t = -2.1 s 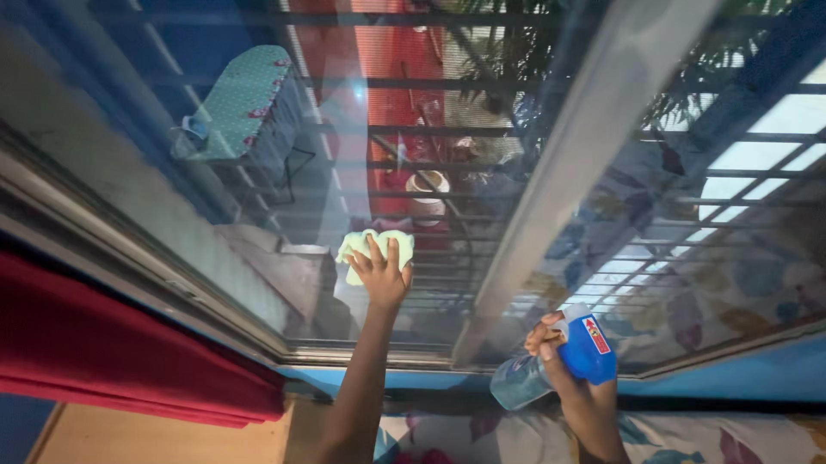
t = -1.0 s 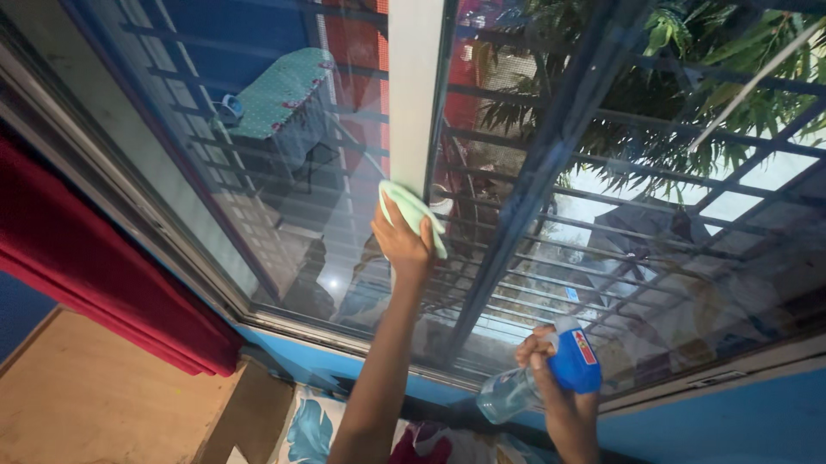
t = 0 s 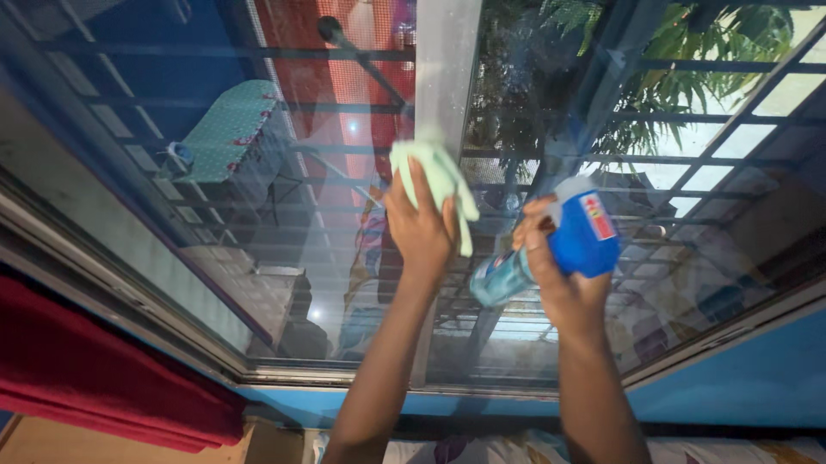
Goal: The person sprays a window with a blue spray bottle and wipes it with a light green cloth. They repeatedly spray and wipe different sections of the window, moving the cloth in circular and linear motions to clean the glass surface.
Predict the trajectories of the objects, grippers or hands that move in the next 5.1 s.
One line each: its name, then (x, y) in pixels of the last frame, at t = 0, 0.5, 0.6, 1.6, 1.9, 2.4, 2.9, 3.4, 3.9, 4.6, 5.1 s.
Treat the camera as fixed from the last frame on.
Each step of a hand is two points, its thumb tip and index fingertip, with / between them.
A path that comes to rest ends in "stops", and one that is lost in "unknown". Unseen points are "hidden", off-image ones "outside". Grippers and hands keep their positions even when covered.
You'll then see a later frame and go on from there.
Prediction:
light green cloth: (432, 189) (456, 180) (474, 78) (463, 277) (462, 225) (612, 54) (593, 240) (501, 262) (518, 118) (741, 45) outside
blue spray bottle: (550, 249) (530, 356) (537, 353) (563, 365) (578, 370) (637, 376) (684, 388) (677, 388) (642, 379) (691, 382) outside
left hand: (451, 196)/(412, 163) (475, 202)/(451, 164) (494, 113)/(469, 55) (492, 293)/(504, 268) (499, 233)/(496, 199) (676, 71)/outside (623, 257)/(654, 233) (531, 274)/(540, 252) (558, 118)/(548, 62) (787, 63)/outside outside
right hand: (532, 236)/(536, 215) (519, 335)/(521, 318) (526, 334)/(530, 317) (548, 347)/(548, 332) (567, 351)/(566, 336) (630, 362)/(631, 347) (669, 370)/(669, 358) (661, 366)/(663, 350) (630, 364)/(626, 345) (679, 367)/(680, 348) (816, 361)/(817, 339)

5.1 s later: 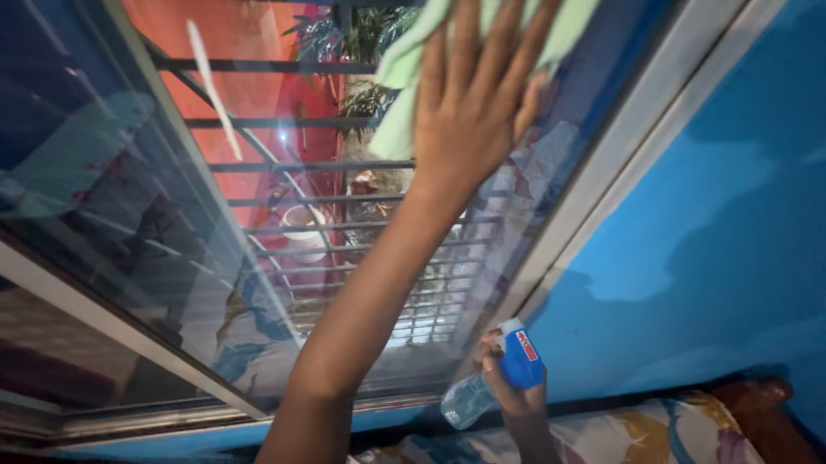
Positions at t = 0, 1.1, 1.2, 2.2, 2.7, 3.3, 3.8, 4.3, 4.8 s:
light green cloth: (475, 52) (473, 238) (457, 189) (140, 266) outside (388, 85) (519, 194) (474, 211) (281, 207)
blue spray bottle: (497, 375) (522, 371) (503, 370) (288, 369) (289, 378) (441, 380) (541, 372) (517, 366) (406, 370)
left hand: (534, 68)/outside (500, 257)/(529, 230) (483, 212)/(513, 176) (188, 260)/(134, 238) (59, 139)/outside (433, 109)/(434, 42) (546, 215)/(569, 179) (504, 226)/(520, 193) (329, 214)/(307, 174)
right hand: (487, 363)/(490, 342) (514, 360)/(513, 342) (495, 359)/(499, 348) (274, 362)/(276, 338) (278, 368)/(282, 347) (431, 367)/(433, 346) (531, 361)/(530, 343) (506, 357)/(505, 337) (397, 360)/(397, 345)

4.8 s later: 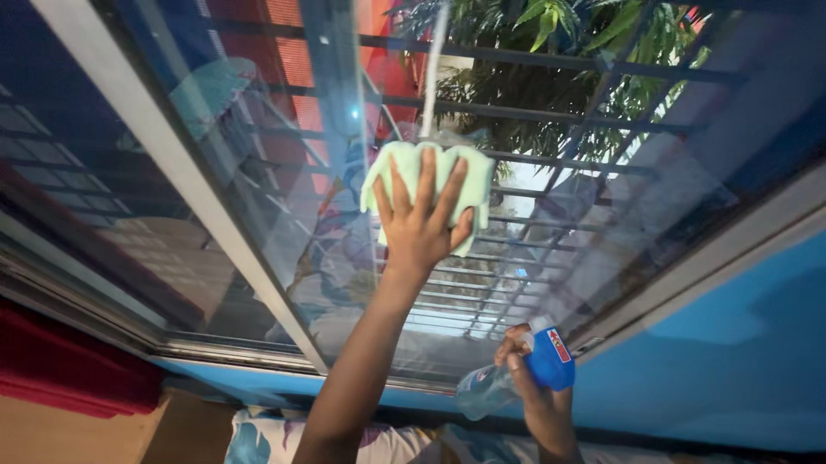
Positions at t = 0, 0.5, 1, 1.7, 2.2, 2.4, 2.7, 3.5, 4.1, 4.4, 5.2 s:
light green cloth: (427, 191) (302, 209) (321, 226) (620, 247) (696, 204) (775, 132) (797, 73) (290, 49) (264, 146) (306, 236) (440, 164)
blue spray bottle: (520, 370) (438, 355) (459, 359) (653, 389) (717, 408) (713, 407) (668, 393) (486, 366) (403, 363) (416, 368) (545, 404)
left hand: (470, 204)/(461, 163) (337, 219)/(310, 185) (353, 236)/(331, 206) (639, 269)/(676, 244) (724, 234)/(780, 199) (788, 165)/outside outside (358, 34)/outside (309, 163)/(276, 114) (338, 247)/(320, 218) (470, 202)/(498, 161)
right hand: (512, 358)/(513, 343) (429, 344)/(432, 324) (451, 348)/(455, 330) (644, 371)/(649, 354) (708, 389)/(713, 378) (702, 388)/(707, 379) (661, 378)/(667, 371) (479, 353)/(486, 344) (396, 347)/(401, 329) (408, 352)/(414, 335) (541, 385)/(551, 368)

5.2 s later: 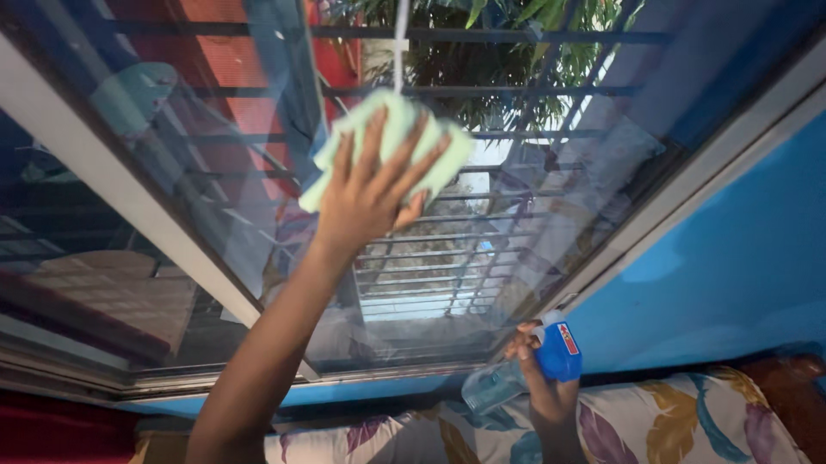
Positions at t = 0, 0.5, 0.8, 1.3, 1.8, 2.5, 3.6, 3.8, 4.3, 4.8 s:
light green cloth: (387, 151) (459, 265) (508, 139) (541, 221) (600, 198) (364, 156) (238, 189) (189, 102) (42, 25) (182, 238)
blue spray bottle: (527, 366) (588, 364) (614, 356) (650, 349) (615, 346) (477, 356) (369, 367) (377, 363) (359, 357) (296, 362)
left hand: (424, 185)/(444, 139) (475, 286)/(502, 266) (536, 174)/(566, 125) (559, 242)/(597, 216) (608, 233)/(665, 203) (414, 167)/(403, 117) (268, 193)/(214, 155) (243, 106)/(136, 46) (97, 26)/outside (207, 231)/(121, 212)
right hand: (520, 350)/(527, 332) (580, 350)/(581, 331) (605, 343)/(615, 336) (640, 336)/(643, 319) (605, 333)/(613, 324) (468, 339)/(468, 324) (360, 348)/(364, 330) (372, 341)/(377, 324) (354, 338)/(358, 320) (289, 346)/(293, 330)

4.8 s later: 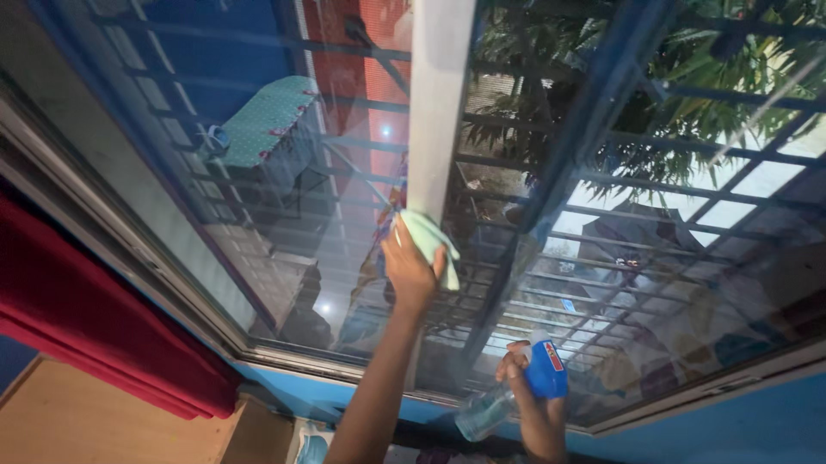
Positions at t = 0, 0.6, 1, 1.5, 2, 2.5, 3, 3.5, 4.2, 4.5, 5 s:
light green cloth: (429, 247) (402, 200) (383, 100) (241, 139) (354, 223) (346, 214) (252, 79) (104, 70) (114, 196) (35, 103) (200, 68)
blue spray bottle: (516, 385) (453, 349) (432, 343) (388, 320) (369, 302) (402, 328) (372, 314) (319, 304) (295, 304) (300, 302) (322, 305)
left hand: (444, 245)/(397, 217) (429, 207)/(383, 171) (399, 131)/(355, 72) (277, 146)/(251, 107) (376, 249)/(389, 227) (374, 235)/(386, 213) (298, 99)/(285, 47) (152, 81)/(106, 30) (135, 197)/(91, 175) (72, 112)/(21, 70) (245, 93)/(229, 37)
right hand: (511, 368)/(514, 354) (449, 333)/(456, 316) (431, 328)/(437, 312) (383, 306)/(390, 291) (363, 294)/(370, 278) (399, 318)/(405, 300) (370, 301)/(378, 287) (316, 293)/(326, 277) (290, 291)/(298, 278) (296, 289)/(304, 276) (318, 292)/(328, 277)

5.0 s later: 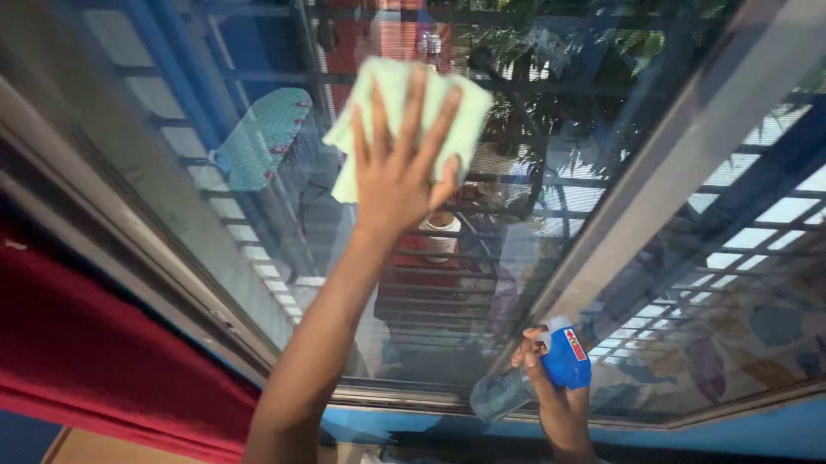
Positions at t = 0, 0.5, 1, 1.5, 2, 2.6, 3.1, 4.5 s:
light green cloth: (408, 129) (502, 241) (487, 211) (577, 89) (562, 82) (234, 62) (171, 150) (541, 184)
blue spray bottle: (536, 369) (572, 366) (585, 369) (588, 368) (583, 368) (500, 353) (470, 359) (570, 361)
left hand: (452, 149)/(454, 91) (527, 263)/(550, 235) (520, 229)/(540, 200) (613, 113)/(675, 46) (610, 97)/(644, 25) (297, 64)/outside (222, 156)/(153, 103) (576, 204)/(602, 163)
right hand: (527, 354)/(530, 335) (562, 354)/(564, 335) (577, 355)/(579, 336) (581, 354)/(584, 336) (578, 354)/(580, 334) (495, 341)/(496, 320) (460, 348)/(460, 328) (559, 349)/(561, 330)

